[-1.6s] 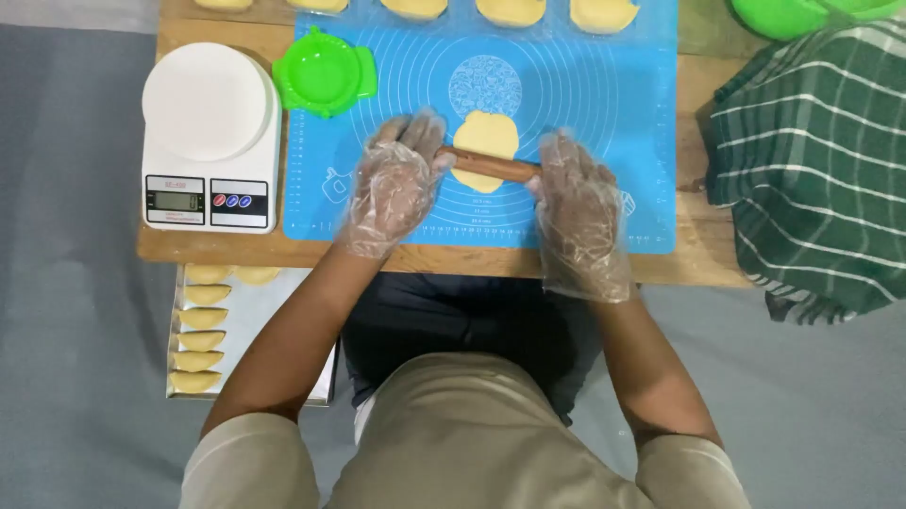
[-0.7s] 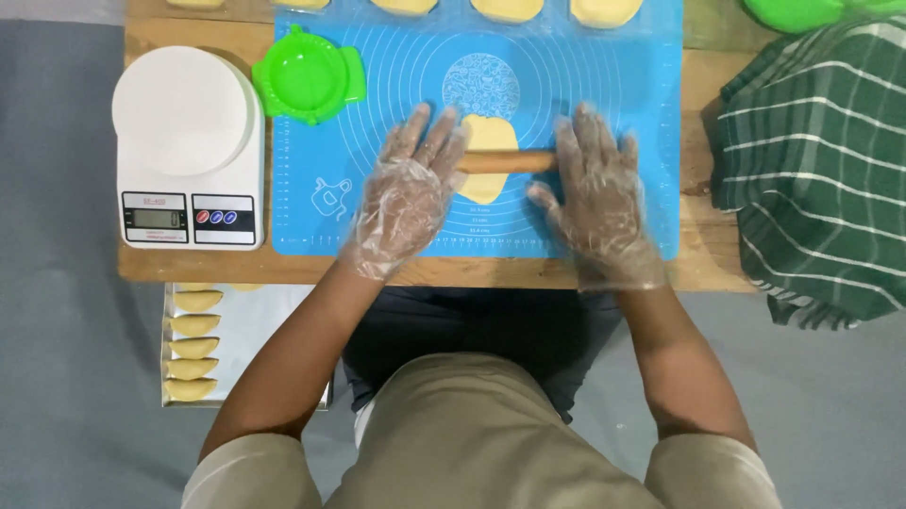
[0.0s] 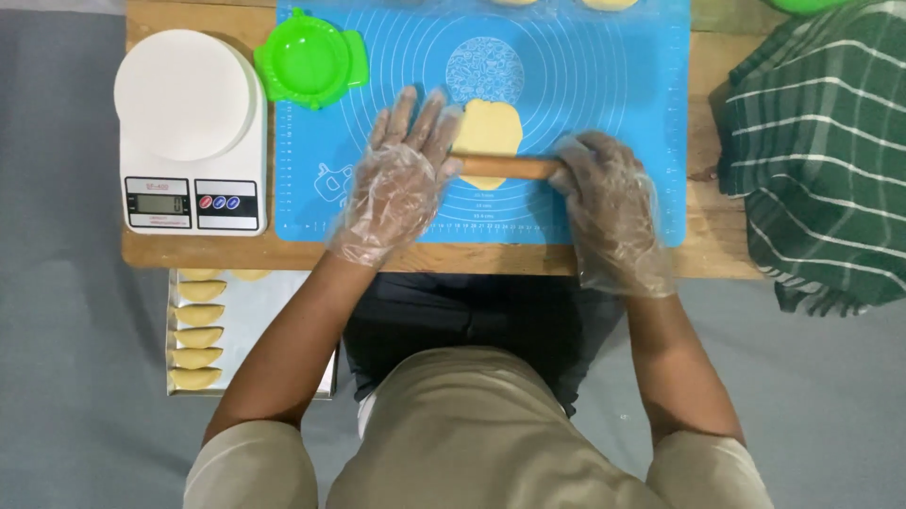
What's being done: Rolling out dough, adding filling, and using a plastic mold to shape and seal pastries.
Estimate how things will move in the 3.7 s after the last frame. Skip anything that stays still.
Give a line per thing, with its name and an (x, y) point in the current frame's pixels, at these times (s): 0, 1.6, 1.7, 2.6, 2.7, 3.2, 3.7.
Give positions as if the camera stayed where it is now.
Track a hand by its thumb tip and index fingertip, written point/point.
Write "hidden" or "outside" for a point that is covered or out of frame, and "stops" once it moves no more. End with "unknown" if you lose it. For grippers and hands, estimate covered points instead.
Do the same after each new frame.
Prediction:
wooden rolling pin: (504, 167) (502, 190) (493, 198) (504, 134) (497, 135) (496, 162) (486, 138)
left hand: (455, 159)/(457, 103) (419, 193)/(435, 135) (447, 205)/(455, 165) (423, 82)/(455, 56) (415, 83)/(447, 60) (448, 159)/(445, 119) (429, 160)/(424, 134)
right hand: (550, 175)/(562, 150) (564, 219)/(556, 183) (560, 229)/(550, 201) (570, 165)/(556, 129) (568, 175)/(549, 140) (549, 191)/(559, 151) (554, 135)/(539, 118)

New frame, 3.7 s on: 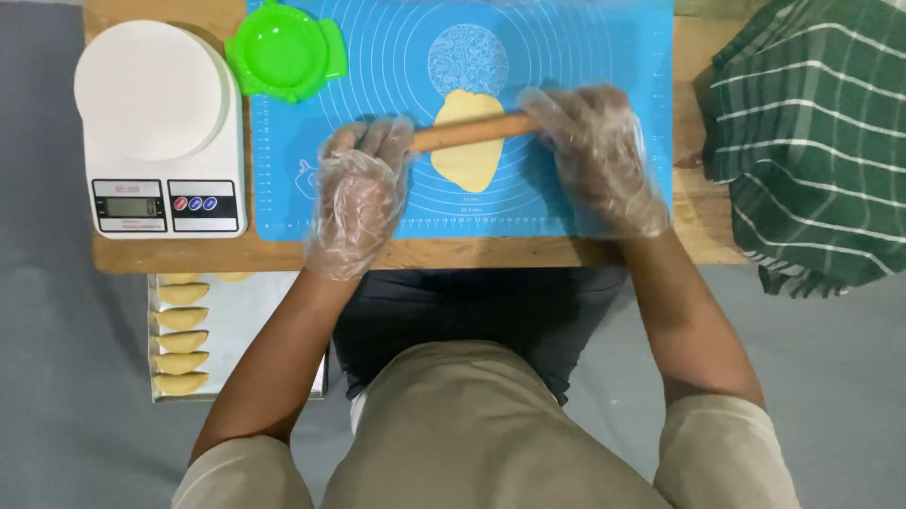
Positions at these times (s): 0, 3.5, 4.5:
wooden rolling pin: (473, 131) (463, 161) (566, 136)
left hand: (415, 155)/(410, 129) (429, 194)/(407, 151) (442, 121)/(429, 88)
right hand: (541, 127)/(526, 110) (524, 177)/(513, 136) (624, 182)/(621, 155)

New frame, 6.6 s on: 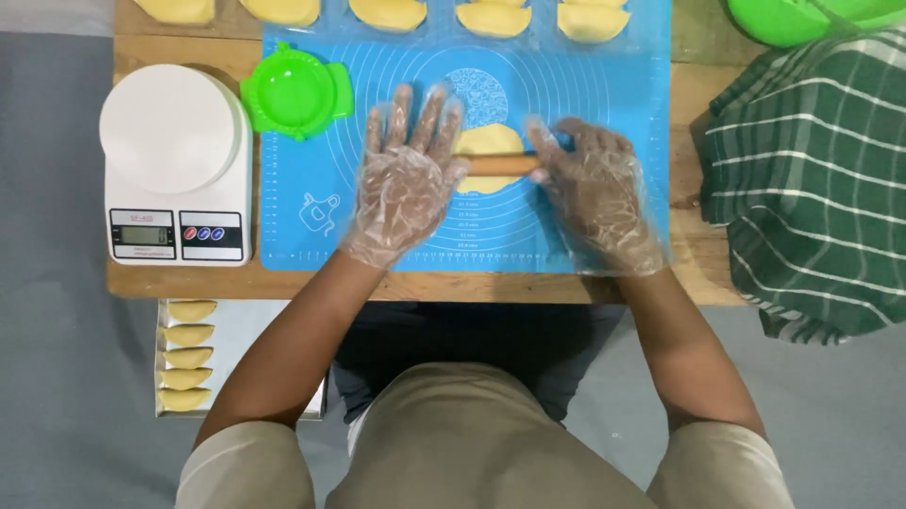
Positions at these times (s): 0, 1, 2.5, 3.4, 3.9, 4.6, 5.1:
wooden rolling pin: (497, 165) (502, 174) (487, 162) (499, 174) (485, 158) (471, 178) (483, 196)
left hand: (468, 156)/(455, 96) (468, 173)/(486, 132) (442, 185)/(429, 145) (388, 139)/(411, 107) (437, 149)/(448, 107) (434, 213)/(416, 160) (438, 206)/(425, 162)
right hand: (536, 173)/(534, 119) (526, 214)/(555, 155) (532, 163)/(536, 116) (547, 187)/(558, 171) (523, 191)/(535, 142) (525, 196)/(526, 149) (534, 213)/(538, 178)

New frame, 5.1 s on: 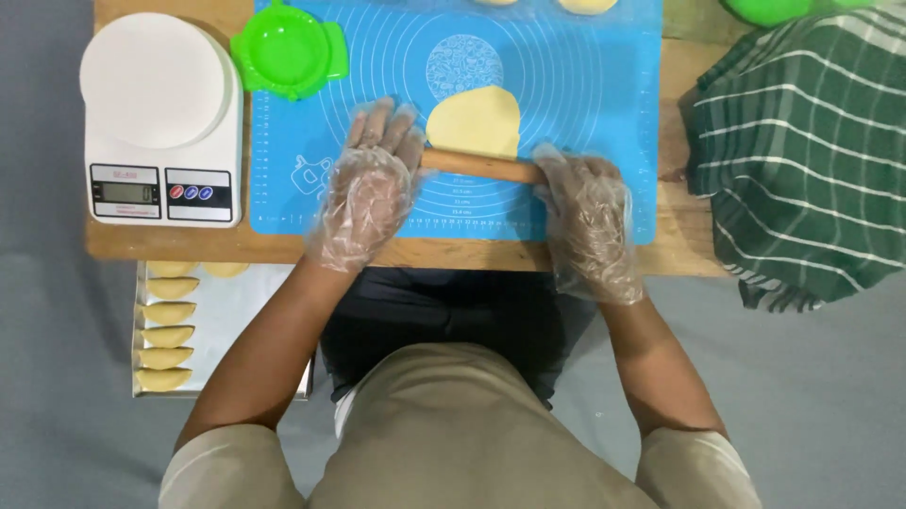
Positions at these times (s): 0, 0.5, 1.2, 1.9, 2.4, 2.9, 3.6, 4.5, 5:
wooden rolling pin: (480, 165) (502, 125) (471, 163) (490, 104) (504, 146) (541, 145) (498, 132) (474, 133) (465, 144)
left hand: (435, 174)/(422, 130) (464, 118)/(462, 57) (403, 119)/(408, 110) (462, 107)/(445, 40) (443, 149)/(465, 112) (475, 47)/(498, 42) (449, 47)/(481, 42) (419, 108)/(457, 81) (391, 93)/(427, 61)
right hand: (531, 184)/(535, 148) (530, 150)/(571, 87) (528, 206)/(527, 169) (531, 89)/(548, 35) (545, 181)/(567, 130) (569, 204)/(584, 179) (518, 217)/(524, 171) (518, 215)/(501, 175) (510, 226)/(494, 185)

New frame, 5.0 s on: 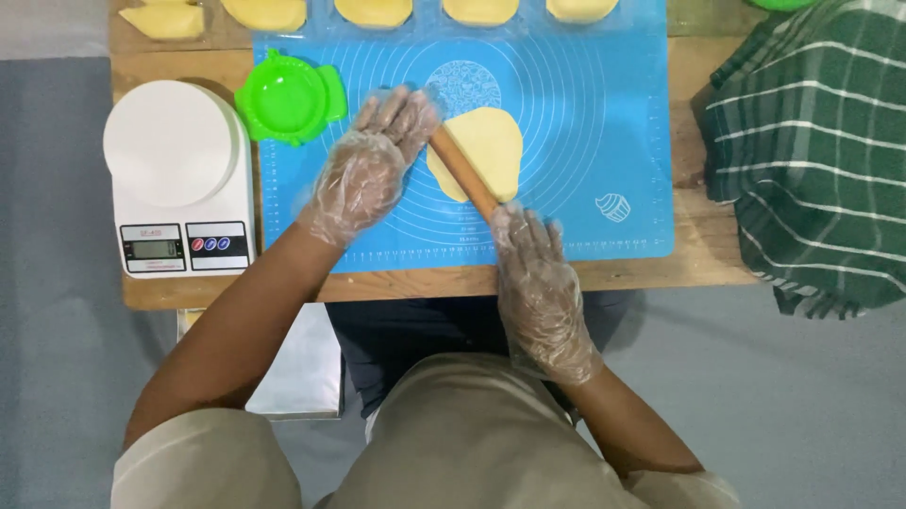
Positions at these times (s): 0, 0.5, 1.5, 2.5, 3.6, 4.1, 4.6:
wooden rolling pin: (466, 174) (469, 181) (469, 156) (454, 170) (493, 162) (471, 182) (456, 174)
left hand: (389, 128)/(422, 93) (414, 138)/(443, 99) (407, 203)/(413, 155) (409, 191)/(393, 164) (456, 161)/(454, 109) (368, 129)/(396, 116) (415, 183)/(420, 134)
right hand: (518, 253)/(496, 215) (514, 239)/(513, 198) (526, 172)/(515, 118) (517, 138)/(497, 108) (549, 182)/(553, 145) (545, 205)/(533, 175) (508, 227)/(509, 178)

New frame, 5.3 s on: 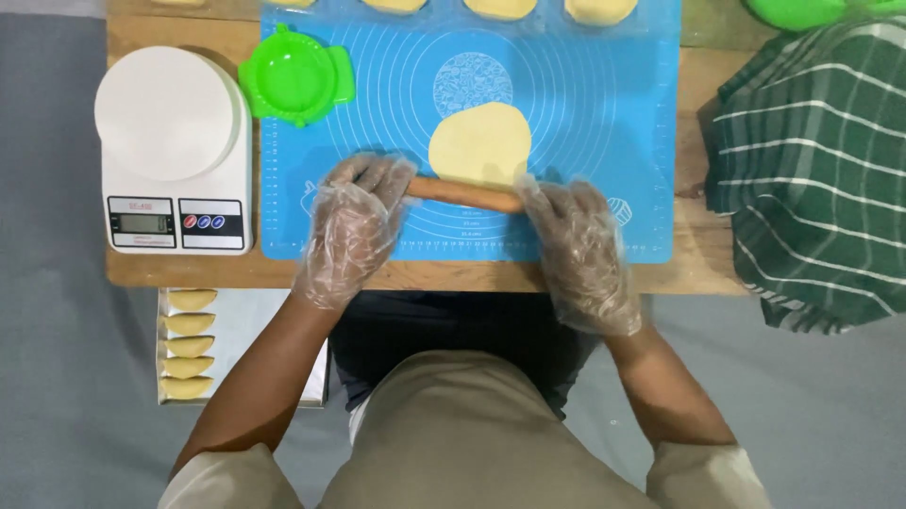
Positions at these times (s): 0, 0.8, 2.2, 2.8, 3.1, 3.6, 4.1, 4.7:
wooden rolling pin: (464, 194) (517, 160) (656, 139) (647, 151) (647, 151) (642, 143) (569, 139) (502, 136)
flat piece of yellow dough: (480, 150) (480, 150) (489, 161) (477, 170) (498, 115) (471, 133) stops
left hand: (409, 197)/(416, 167) (464, 190)/(478, 142) (497, 81)/(464, 84) (455, 127)/(466, 139) (456, 83)/(470, 96) (445, 203)/(454, 167) (466, 165)/(470, 109) (449, 137)/(462, 92)
right hand: (548, 210)/(515, 179) (556, 224)/(567, 144) (659, 194)/(681, 170) (511, 173)/(518, 171) (536, 118)/(546, 120) (643, 183)/(670, 152) (601, 187)/(609, 166) (542, 163)/(562, 106)

